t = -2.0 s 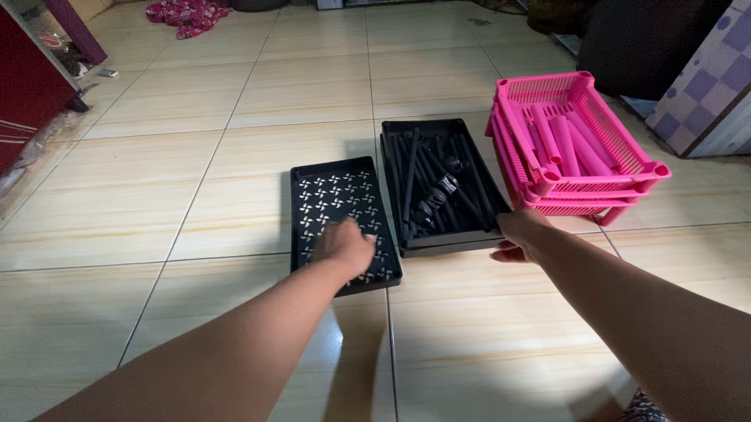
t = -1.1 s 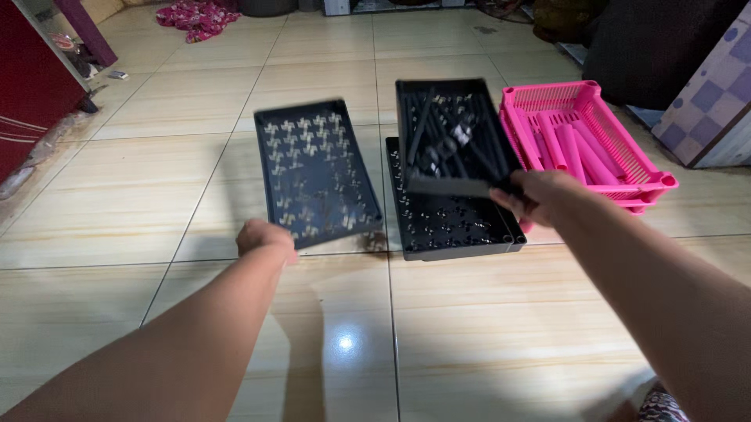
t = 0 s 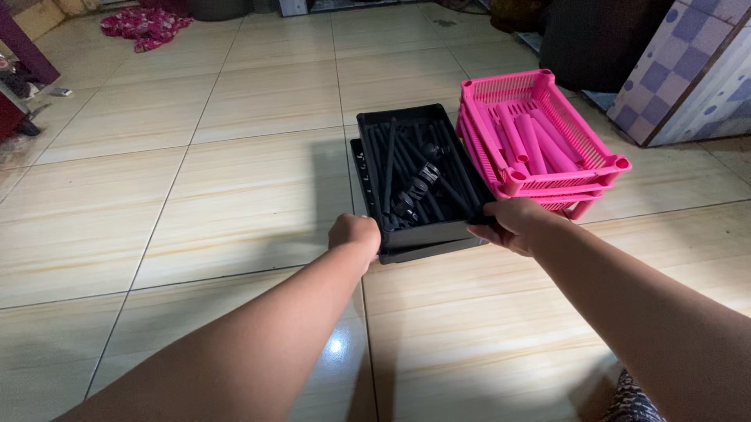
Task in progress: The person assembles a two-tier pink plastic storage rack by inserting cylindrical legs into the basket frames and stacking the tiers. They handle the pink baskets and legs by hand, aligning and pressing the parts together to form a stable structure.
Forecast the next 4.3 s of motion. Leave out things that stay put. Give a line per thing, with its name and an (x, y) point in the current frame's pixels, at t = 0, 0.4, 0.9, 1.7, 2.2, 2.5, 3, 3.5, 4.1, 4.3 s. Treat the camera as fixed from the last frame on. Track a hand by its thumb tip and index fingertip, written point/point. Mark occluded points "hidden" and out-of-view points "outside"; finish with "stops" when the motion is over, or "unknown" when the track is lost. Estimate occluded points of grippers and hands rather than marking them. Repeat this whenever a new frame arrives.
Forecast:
empty black perforated tray: (417, 239) (421, 236) (430, 234) (375, 247) (405, 211) (406, 212) (391, 220) (392, 216) (395, 223) (398, 214)
black tray with rods and casters: (418, 173) (407, 176) (412, 175) (380, 182) (361, 176) (360, 178) (349, 184) (350, 180) (354, 184) (358, 177)
black perforated tray: (432, 250) (432, 250) (432, 250) (372, 261) (399, 234) (399, 231) (379, 244) (380, 238) (378, 247) (383, 237)
left hand: (363, 219)/(365, 232) (374, 195)/(371, 212) (383, 194)/(384, 212) (302, 188)/(305, 211) (320, 224)/(318, 247) (341, 219)/(353, 240) (294, 207)/(308, 234) (302, 220)/(327, 252) (303, 225)/(330, 245) (303, 221)/(328, 243)
right hand: (487, 205)/(481, 215) (477, 206)/(474, 216) (482, 192)/(490, 210) (424, 211)/(420, 246) (430, 214)/(428, 220) (400, 269)/(395, 242) (431, 210)/(425, 212) (441, 132)/(453, 150) (446, 157)/(451, 171) (442, 155)/(450, 163)

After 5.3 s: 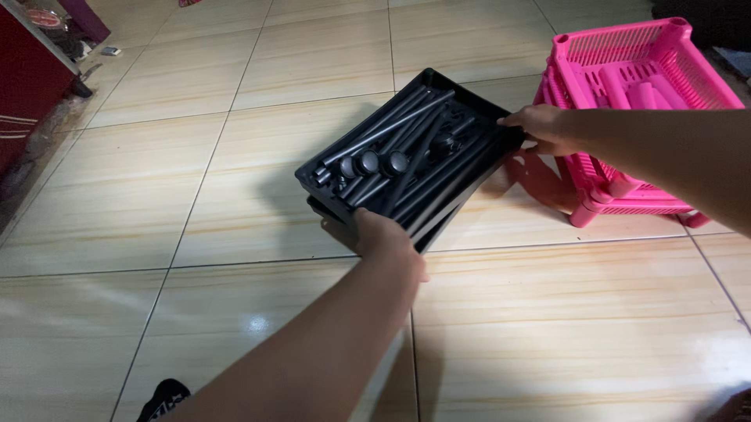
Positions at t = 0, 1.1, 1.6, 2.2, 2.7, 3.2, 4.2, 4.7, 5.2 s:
black tray with rods and casters: (407, 155) (278, 201) stops
black perforated tray: (439, 229) (274, 302) stops
nested pink baskets with tubes: (640, 94) (640, 94) (640, 94) (640, 94) (640, 94) (640, 132) (583, 162) (534, 186) (527, 205)
empty pink basket with feet: (628, 205) (628, 205) (628, 205) (628, 205) (628, 205) (628, 205) (557, 223) (530, 266) (524, 280)
left hand: (365, 213)/(386, 234) (206, 185)/(171, 192) (471, 179)/(445, 172) (538, 174)/(531, 176) (517, 200)/(515, 203) (495, 213)/(496, 214) (449, 188)/(443, 192) (421, 173)/(425, 196) (419, 192)/(408, 215)
right hand: (499, 121)/(499, 131) (387, 229)/(395, 216) (481, 191)/(470, 191) (546, 186)/(535, 191) (618, 173)/(640, 146) (591, 198)/(612, 194) (660, 245)/(663, 232) (653, 249)/(641, 242) (682, 214)/(668, 223)

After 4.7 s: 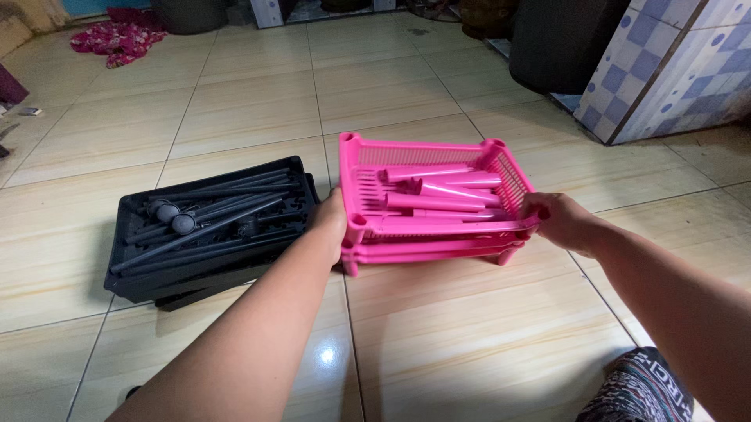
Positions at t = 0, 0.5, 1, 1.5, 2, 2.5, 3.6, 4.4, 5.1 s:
nested pink baskets with tubes: (434, 190) (429, 209) (428, 206) (422, 198) (425, 122) (545, 106) (498, 177) (403, 152) (403, 152)
empty pink basket with feet: (432, 251) (431, 266) (431, 261) (426, 251) (426, 251) (413, 211) (442, 278) (429, 225) (433, 232)
pink tube leg: hidden hidden hidden hidden hidden hidden hidden (417, 141) (410, 109)
left hand: (340, 189)/(349, 210) (340, 205)/(336, 228) (351, 225)/(359, 245) (345, 215)/(353, 232) (320, 119)/(329, 139) (373, 242)/(365, 241) (359, 263)/(363, 265) (375, 262)/(377, 264) (367, 272)/(369, 284)
right hand: (529, 228)/(519, 224) (542, 198)/(536, 207) (519, 206)/(524, 218) (511, 203)/(511, 211) (542, 127)/(527, 133) (644, 120)/(627, 126) (542, 218)/(538, 226) (431, 140)/(434, 131) (403, 102)/(409, 97)

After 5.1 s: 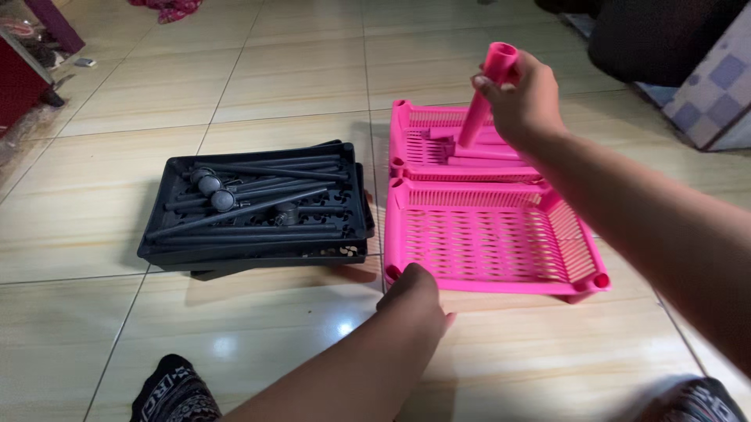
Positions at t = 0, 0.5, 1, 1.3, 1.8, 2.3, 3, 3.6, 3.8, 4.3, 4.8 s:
empty pink basket with feet: (490, 237) (508, 238) (510, 250) (505, 244) (503, 253) (503, 253) (503, 253) (500, 196) stops
pink tube leg: (485, 94) (422, 221) (419, 243) (414, 240) (417, 242) (447, 258) (450, 180) (420, 185) (418, 189) (413, 191) (413, 197)
left hand: (410, 270)/(409, 281) (392, 268)/(389, 274) (390, 265)/(390, 267) (399, 258)/(401, 262) (385, 225)/(386, 230) (397, 262)/(390, 278) (395, 224)/(399, 227) (402, 224)/(410, 225) (406, 232)/(408, 229) (401, 102)/(416, 144) (415, 159)/(422, 164)
right hand: (479, 85)/(485, 79) (420, 201)/(428, 191) (411, 240)/(425, 236) (409, 245)/(422, 238) (409, 247)/(421, 240) (436, 237)/(444, 260) (444, 174)/(444, 182) (416, 190)/(424, 190) (414, 196)/(423, 197) (406, 199)/(416, 196) (411, 213)/(415, 203)

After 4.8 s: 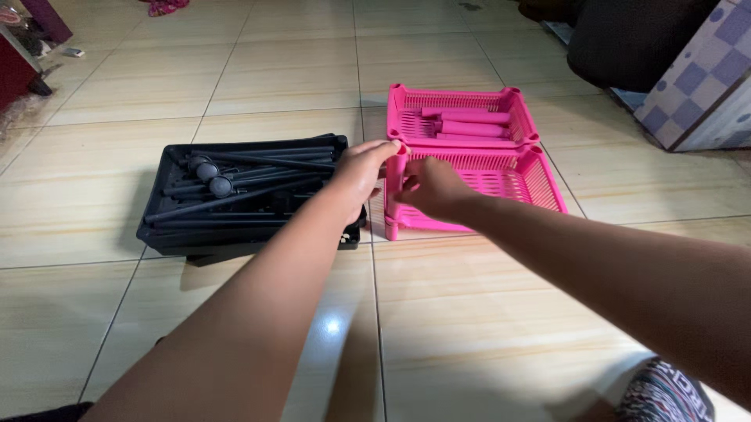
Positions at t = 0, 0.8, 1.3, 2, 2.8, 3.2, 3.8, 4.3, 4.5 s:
pink tube leg: (395, 182) (388, 171) (388, 168) (391, 174) (394, 181) stops
pink tube leg: hidden (462, 129) (457, 126) (418, 152) (410, 123) (398, 139) (407, 106) (407, 105) (401, 140)
left hand: (397, 145)/(404, 150) (392, 131)/(406, 147) (392, 129)/(405, 146) (410, 158)/(399, 150) (402, 176)/(395, 159) stops
right hand: (393, 198)/(398, 189) (434, 129)/(438, 135) (422, 129)/(426, 125) (414, 159)/(414, 172) (420, 149)/(418, 95) (411, 162)/(404, 109) (421, 151)/(425, 98) (416, 146)/(421, 86) (411, 164)/(410, 116)

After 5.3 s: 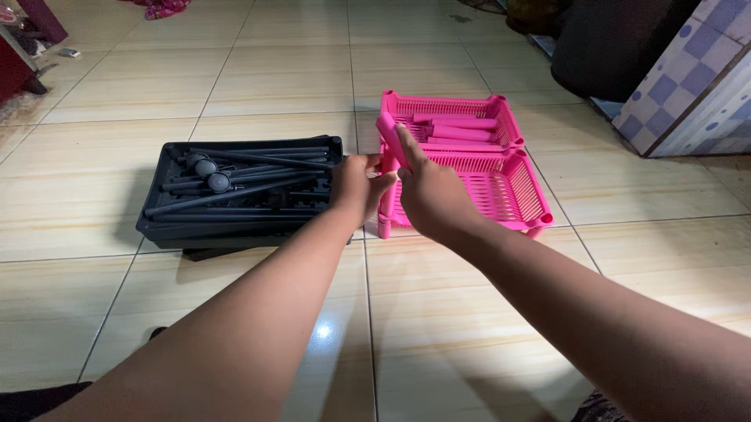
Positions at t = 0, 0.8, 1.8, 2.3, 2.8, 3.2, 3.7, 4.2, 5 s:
pink tube leg: (394, 142) (391, 144) (392, 131) (397, 136) (393, 136) (400, 117) (400, 123) (400, 105) (394, 141)
right hand: (402, 170)/(404, 122) (400, 169)/(400, 120) (402, 160)/(403, 108) (405, 161)/(409, 113) (403, 167)/(405, 110) (410, 152)/(409, 91) (405, 149)/(400, 90) (404, 146)/(411, 82) (404, 170)/(397, 117)

